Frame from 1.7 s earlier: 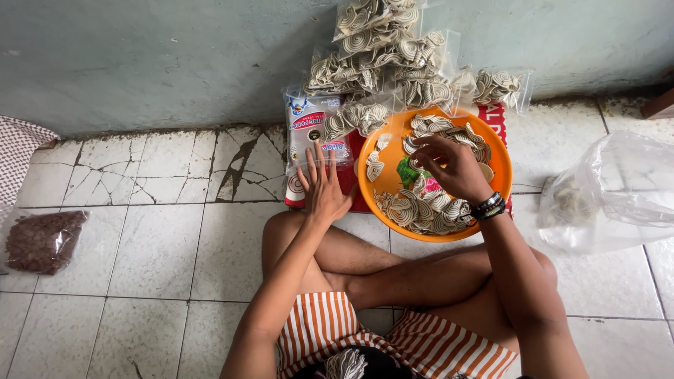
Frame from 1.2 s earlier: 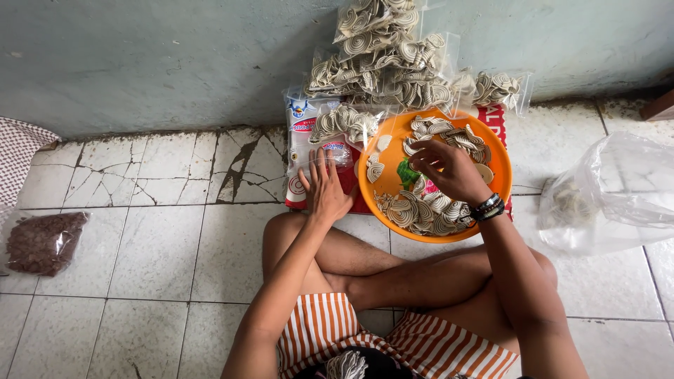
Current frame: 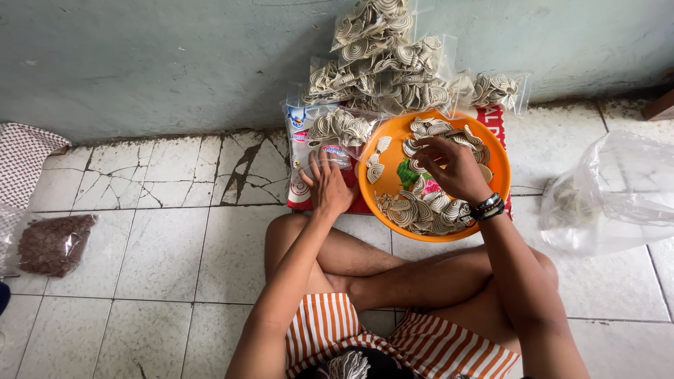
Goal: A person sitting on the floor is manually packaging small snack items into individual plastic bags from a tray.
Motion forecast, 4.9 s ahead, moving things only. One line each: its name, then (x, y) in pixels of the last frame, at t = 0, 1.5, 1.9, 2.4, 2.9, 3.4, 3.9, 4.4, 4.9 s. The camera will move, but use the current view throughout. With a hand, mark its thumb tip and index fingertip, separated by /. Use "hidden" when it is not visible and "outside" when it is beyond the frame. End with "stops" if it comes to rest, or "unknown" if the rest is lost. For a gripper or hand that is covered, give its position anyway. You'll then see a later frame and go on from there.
clear bag filled with spiral snacks: (373, 21) (373, 21) (373, 21) (373, 21) (357, 114) (358, 82) (379, 47) stops
left hand: (362, 181)/(330, 155) (327, 180)/(335, 157) (329, 175)/(339, 166) (328, 174)/(338, 167) (336, 176)/(342, 172) stops
right hand: (422, 158)/(416, 142) (420, 160)/(414, 144) (419, 160)/(415, 145) (412, 167)/(418, 130) (404, 131)/(409, 128) (414, 65)/(412, 56) (435, 34)/(436, 24) (439, 56)/(460, 30) (371, 202)/(363, 183)

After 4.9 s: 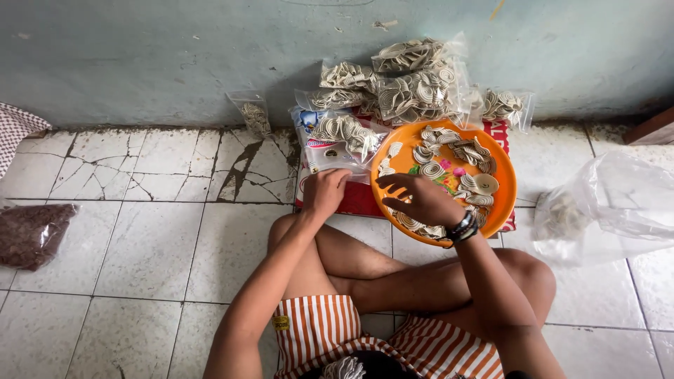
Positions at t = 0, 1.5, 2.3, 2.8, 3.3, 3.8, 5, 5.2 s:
clear zip bag: hidden (449, 119) (447, 122) (448, 122) (429, 144) (415, 147) (467, 122) (464, 126)
empty clear zip bag: hidden hidden hidden hidden hidden (343, 168) (368, 193) (335, 119)
left hand: (347, 177)/(352, 175) (350, 197)/(350, 179) (371, 197)/(352, 165) (372, 194)/(353, 164) (361, 184)/(357, 166) (355, 188)/(360, 183) (334, 190)/(330, 196) (270, 140)/(263, 128)
right hand: (389, 202)/(380, 184) (493, 133)/(480, 131) (493, 134)/(481, 132) (491, 135)/(478, 133) (454, 144)/(447, 150) (436, 152)/(433, 156) (498, 132)/(497, 123) (500, 134)/(503, 126)

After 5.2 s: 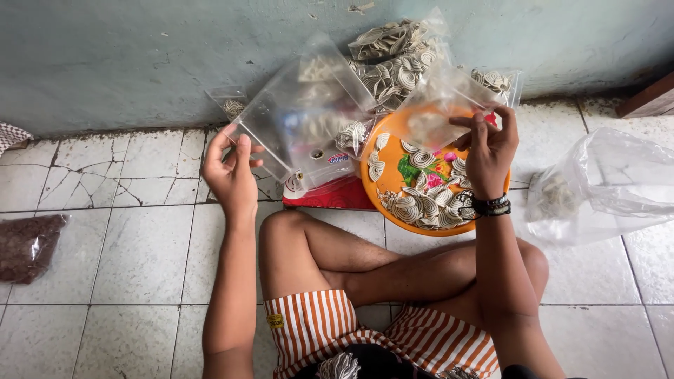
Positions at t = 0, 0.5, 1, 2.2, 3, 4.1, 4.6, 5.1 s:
clear zip bag: (444, 107) (435, 120) (414, 133) (404, 145) (410, 138) (407, 147) stops
empty clear zip bag: (303, 111) (332, 136) (342, 131) stops
left hand: (242, 137)/(235, 125) (309, 153)/(293, 145) (335, 147)/(320, 131) (378, 157)/(375, 157) (429, 184)/(430, 185) (366, 142)/(361, 122) (364, 143)/(363, 126) (357, 140)/(358, 137)
right hand: (481, 113)/(485, 105) (473, 115)/(468, 115) (447, 123)/(444, 127) (438, 131)/(429, 132) (445, 155)/(451, 133) (432, 159)/(451, 152) (430, 160)/(449, 152) (433, 155)/(450, 151)

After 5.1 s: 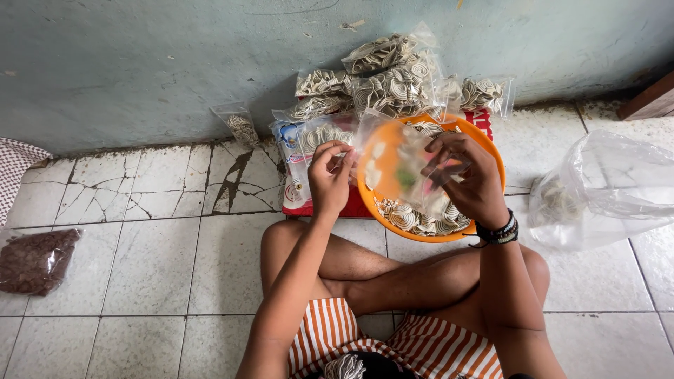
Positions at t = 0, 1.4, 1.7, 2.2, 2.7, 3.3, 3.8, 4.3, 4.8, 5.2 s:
clear zip bag: (398, 160) (383, 149) (387, 149) (391, 151) (397, 168) (397, 168) (372, 158) (376, 168) (375, 174) (378, 181)
left hand: (352, 152)/(353, 148) (325, 151)/(327, 149) (332, 151)/(328, 144) (346, 152)/(329, 134) (402, 188)/(415, 150) (369, 164)/(383, 135) (381, 162)/(380, 138) (387, 182)/(370, 143) (386, 206)/(366, 146) (385, 211)/(370, 151)
right hand: (424, 165)/(439, 160) (429, 150)/(421, 147) (413, 160)/(414, 139) (408, 173)/(420, 143) (402, 189)/(404, 174) (411, 193)/(423, 171) (405, 175)/(403, 154) (399, 204)/(408, 180) (409, 196)/(408, 185) (398, 209)/(400, 188)

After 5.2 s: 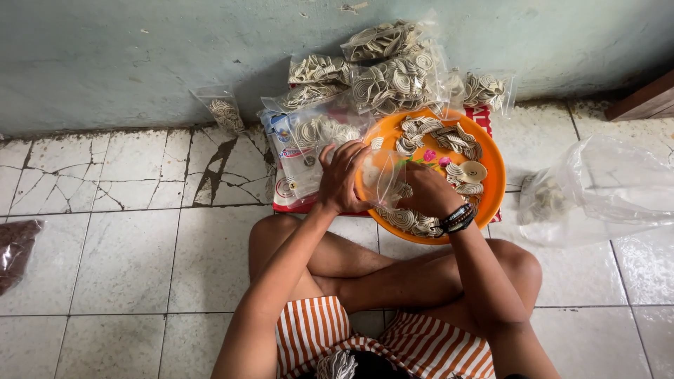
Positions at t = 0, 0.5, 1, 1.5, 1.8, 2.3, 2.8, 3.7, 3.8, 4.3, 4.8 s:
clear zip bag: (379, 177) (376, 177) (375, 170) (373, 170) (373, 170) (370, 171) (386, 151) (394, 158) (392, 158) (386, 159) (386, 159)
small spiral snack chip: hidden hidden (420, 156) (405, 165) (395, 176) hidden hidden hidden hidden hidden hidden
left hand: (386, 208)/(372, 146) (386, 198)/(361, 154) (383, 185)/(368, 143) (381, 184)/(366, 142) (381, 185)/(363, 141) (380, 182)/(351, 152) (379, 177)/(349, 149) (382, 182)/(358, 137) stops
right hand: (397, 206)/(399, 183) (400, 205)/(401, 184) (422, 167)/(423, 154) (409, 176)/(413, 166) (403, 188)/(400, 165) (381, 211)/(377, 191) (418, 180)/(410, 182) (455, 131)/(451, 134) (450, 136)/(454, 126) (389, 204)/(391, 182) (390, 200)/(390, 190)

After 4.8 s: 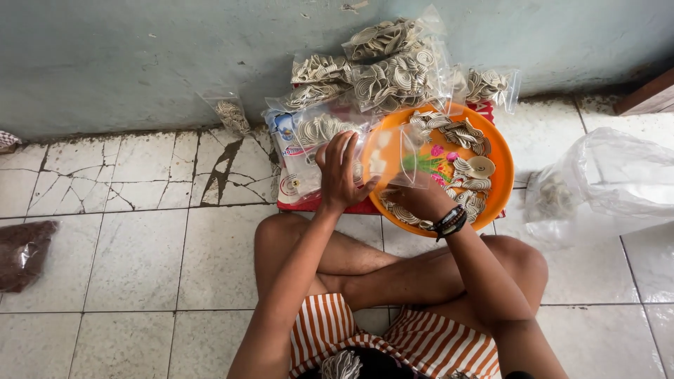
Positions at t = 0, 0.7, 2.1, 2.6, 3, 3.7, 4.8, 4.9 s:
round spiral snack chip: hidden (446, 131) (352, 166) stops
spiral snack chip: hidden hidden (398, 202) (416, 183) (412, 179) (410, 177) (372, 159) (373, 159)
right hand: (392, 198)/(392, 188) (452, 133)/(461, 122) (394, 215)/(397, 193) (406, 193)/(414, 180) (430, 157)/(432, 148) (428, 148)/(427, 136) (452, 136)/(454, 129) (460, 131)/(464, 117)

